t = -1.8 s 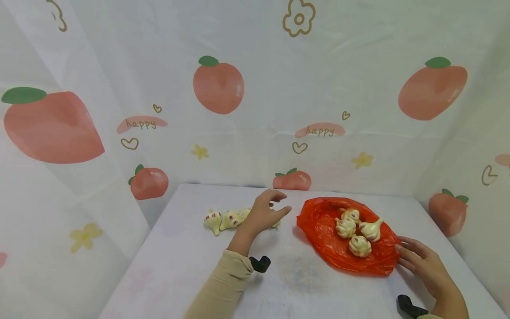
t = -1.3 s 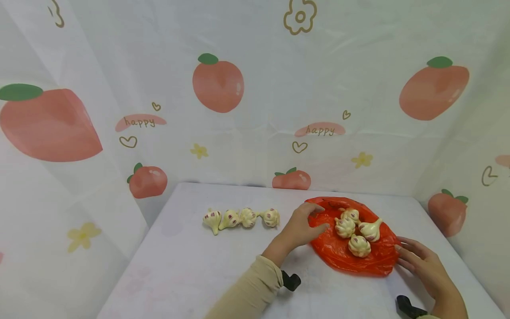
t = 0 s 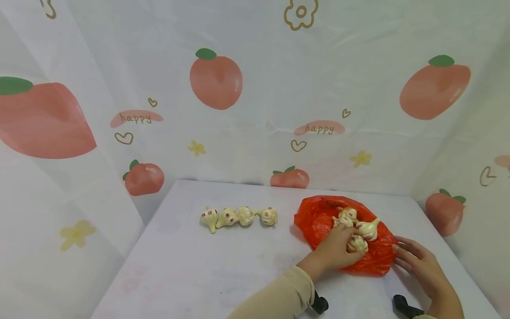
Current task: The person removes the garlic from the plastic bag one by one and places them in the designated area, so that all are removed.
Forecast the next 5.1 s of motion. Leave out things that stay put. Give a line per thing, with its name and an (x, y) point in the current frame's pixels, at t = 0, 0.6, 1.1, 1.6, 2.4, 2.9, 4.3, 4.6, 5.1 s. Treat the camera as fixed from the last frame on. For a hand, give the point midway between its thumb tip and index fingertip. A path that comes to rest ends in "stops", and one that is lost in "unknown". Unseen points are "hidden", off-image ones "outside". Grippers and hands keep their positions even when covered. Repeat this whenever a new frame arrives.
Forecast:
white garlic bulb: (358, 245) (358, 247) (359, 249) (360, 247) (317, 226) (255, 221) (209, 237) stops
left hand: (363, 247) (358, 249) (360, 251) (361, 248) (316, 225) (262, 219) (206, 235) (207, 232) (213, 230)

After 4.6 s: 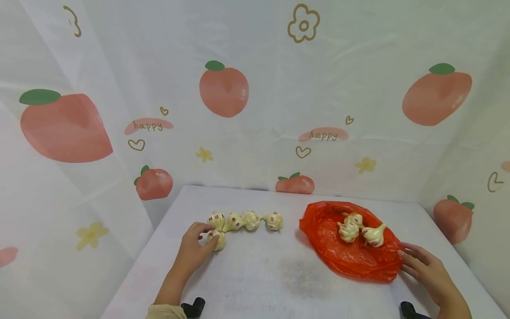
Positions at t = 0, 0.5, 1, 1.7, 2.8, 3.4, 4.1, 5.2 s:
left hand: (214, 235) (220, 233) (235, 226) (294, 219) (349, 209) (355, 227) (355, 233) (352, 235)

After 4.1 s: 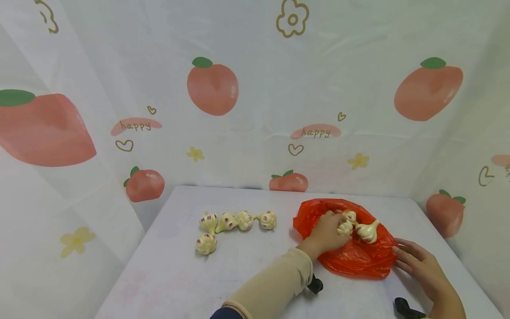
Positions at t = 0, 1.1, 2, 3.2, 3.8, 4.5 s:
white garlic bulb: (343, 228) (342, 230) (341, 220) (261, 223) (237, 232) (230, 240)
left hand: (349, 231) (346, 232) (343, 222) (262, 226) (236, 235) (232, 242)

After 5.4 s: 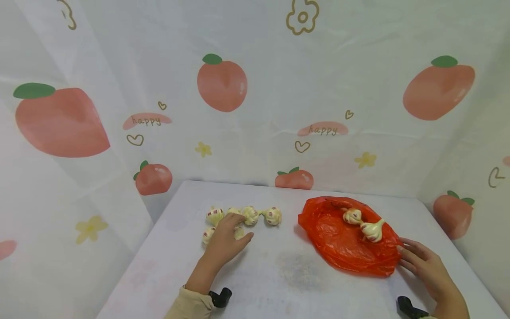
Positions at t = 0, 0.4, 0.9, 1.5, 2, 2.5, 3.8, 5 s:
left hand: (248, 229) (276, 221) (308, 217) (332, 217) (348, 206) (356, 215) (369, 233) (371, 235)

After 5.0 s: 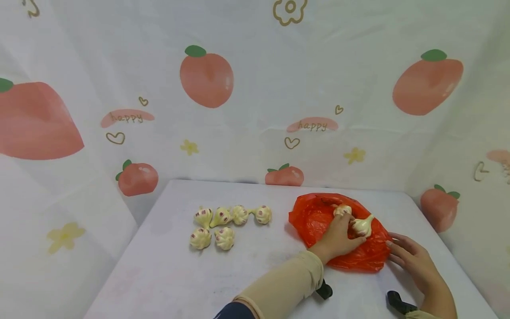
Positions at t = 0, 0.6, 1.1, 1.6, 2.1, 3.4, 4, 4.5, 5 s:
white garlic bulb with long stem: (363, 227) (363, 226) (362, 227) (361, 222) (335, 216) (247, 232) (243, 234) (248, 234) (248, 234)
left hand: (361, 232) (362, 232) (361, 231) (360, 226) (332, 221) (244, 236) (243, 237) (254, 230) (281, 224)

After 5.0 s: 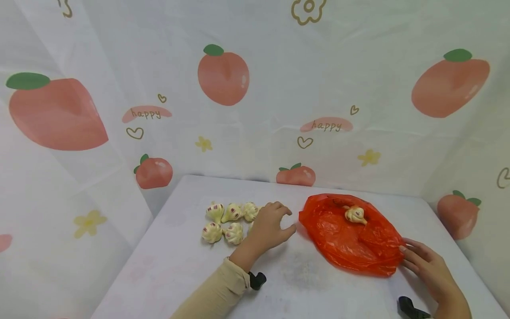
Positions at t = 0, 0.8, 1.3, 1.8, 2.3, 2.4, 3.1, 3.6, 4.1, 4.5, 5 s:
left hand: (292, 222) (334, 222) (351, 218) (356, 211) (360, 217) (361, 218) (364, 222) (359, 222) (360, 223) (361, 222) (359, 217)

